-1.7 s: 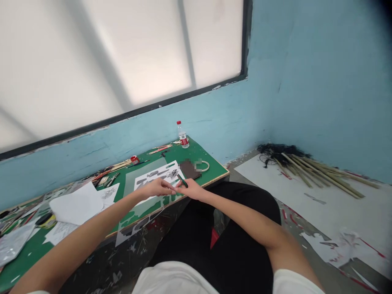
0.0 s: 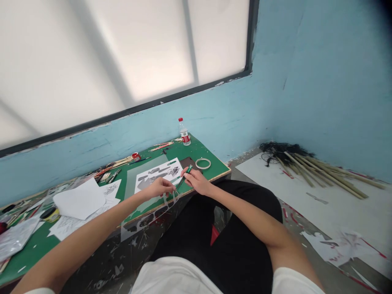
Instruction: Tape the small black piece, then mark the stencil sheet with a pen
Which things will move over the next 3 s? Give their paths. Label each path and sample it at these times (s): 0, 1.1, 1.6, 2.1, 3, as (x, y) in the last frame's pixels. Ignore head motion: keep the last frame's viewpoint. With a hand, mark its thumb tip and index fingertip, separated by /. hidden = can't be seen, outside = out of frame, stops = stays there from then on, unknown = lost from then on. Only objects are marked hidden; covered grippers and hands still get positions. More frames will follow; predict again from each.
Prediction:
green pen: (186, 174) (185, 185) (185, 185) (186, 185) (198, 174)
right hand: (182, 172)/(182, 177) (178, 184)/(185, 189) (178, 184)/(185, 188) (177, 185)/(184, 190) (189, 173)/(195, 180)

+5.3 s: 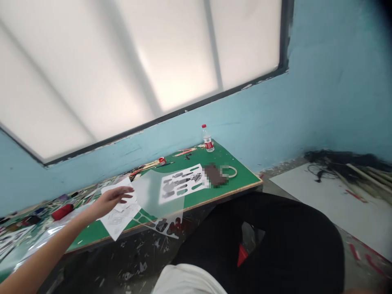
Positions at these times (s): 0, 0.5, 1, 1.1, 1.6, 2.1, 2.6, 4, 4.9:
translucent plastic stencil sheet: (156, 202) (124, 214) (122, 233) (124, 234) (158, 232) (196, 193) (206, 177) (221, 133) (223, 155)
green pen: hidden hidden (286, 181) (257, 173) (240, 183) (268, 166) (282, 162) hidden (285, 164)
left hand: (129, 195)/(131, 191) (85, 170)/(100, 162) (86, 178)/(114, 172) (91, 180)/(121, 174) (61, 177)/(97, 173) (123, 165)/(128, 164) (134, 147)/(137, 147) (142, 142)/(141, 144) unknown

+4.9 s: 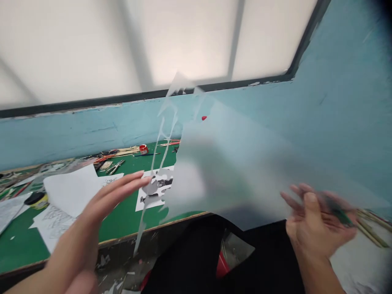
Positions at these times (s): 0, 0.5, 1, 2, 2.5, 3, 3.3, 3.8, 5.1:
translucent plastic stencil sheet: (236, 167) (220, 214) (198, 168) (167, 187) (155, 189) (144, 190) (138, 191) (129, 179) (169, 194)
green pen: (336, 209) (294, 177) (237, 119) (226, 169) (193, 186) (192, 210) (190, 202) (194, 190) hidden
white paper with printed black shapes: (167, 183) (167, 183) (167, 183) (167, 183) (164, 185) (161, 207) (163, 218) (163, 208) (159, 196)
right hand: (303, 191)/(321, 190) (273, 174)/(282, 171) (215, 122)/(226, 124) (219, 182)/(205, 174) (189, 195)/(185, 189) (189, 220)/(183, 220) (193, 216)/(189, 219) (189, 196)/(190, 194) unknown

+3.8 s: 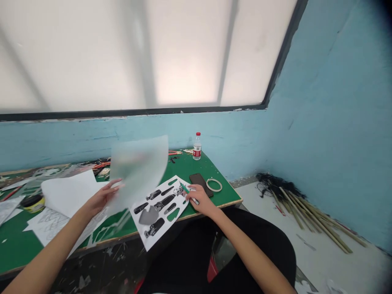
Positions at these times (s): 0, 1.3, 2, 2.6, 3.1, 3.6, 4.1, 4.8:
translucent plastic stencil sheet: (132, 184) (166, 199) (159, 193) (159, 194) (161, 199) (160, 191) (153, 179) (164, 192)
green pen: (189, 194) hidden (196, 187) (195, 187) (168, 216) (191, 173) (178, 173) (195, 198)
white paper with printed black shapes: (161, 211) (157, 202) (153, 193) (155, 192) (152, 200) (155, 207) (163, 194) (167, 190)
left hand: (121, 183)/(123, 181) (159, 174)/(157, 173) (142, 182)/(139, 180) (140, 191)/(138, 184) (135, 203)/(133, 196) (131, 236)/(138, 222) (180, 232)/(181, 210) (159, 240)/(170, 230)

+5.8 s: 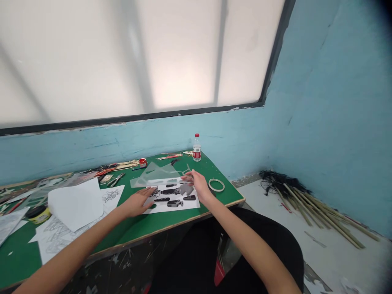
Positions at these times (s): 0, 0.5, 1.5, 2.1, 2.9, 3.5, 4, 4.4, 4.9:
translucent plastic stencil sheet: (160, 174) (165, 174) (171, 197) (172, 193) (136, 192) (147, 198) (147, 199) (147, 198) (147, 207)
green pen: (189, 170) (195, 146) (225, 177) (219, 187) (217, 185) (204, 192) (193, 206) stops
white paper with printed black shapes: (171, 195) (172, 196) (172, 198) (173, 200) (173, 200) (173, 200) (171, 203) stops
right hand: (187, 170)/(185, 173) (189, 150)/(186, 152) (215, 185)/(216, 181) (210, 194)/(212, 192) (207, 192)/(209, 189) (198, 204)/(197, 201) (193, 218)/(189, 215) (192, 222)/(189, 216) (193, 219)/(189, 217)

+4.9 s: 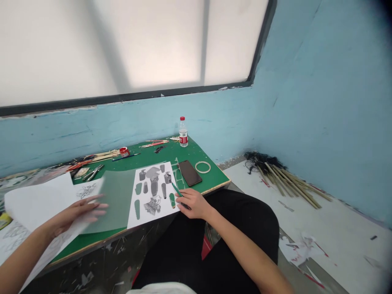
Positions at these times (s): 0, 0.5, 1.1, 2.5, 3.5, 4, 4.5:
green pen: (179, 193) (180, 192) (180, 192) (179, 193) (189, 182) (203, 171) (203, 172)
left hand: (100, 201)/(104, 194) (97, 203)/(101, 191) (96, 210)/(97, 198) (95, 206)/(97, 203) (80, 200)/(72, 202) (155, 208)/(161, 198) (161, 206)/(168, 192)
right hand: (179, 205)/(175, 203) (179, 205)/(176, 201) (179, 206)/(177, 202) (179, 207)/(176, 202) (188, 191)/(184, 188) (199, 176)/(199, 168) (199, 178)/(201, 172)

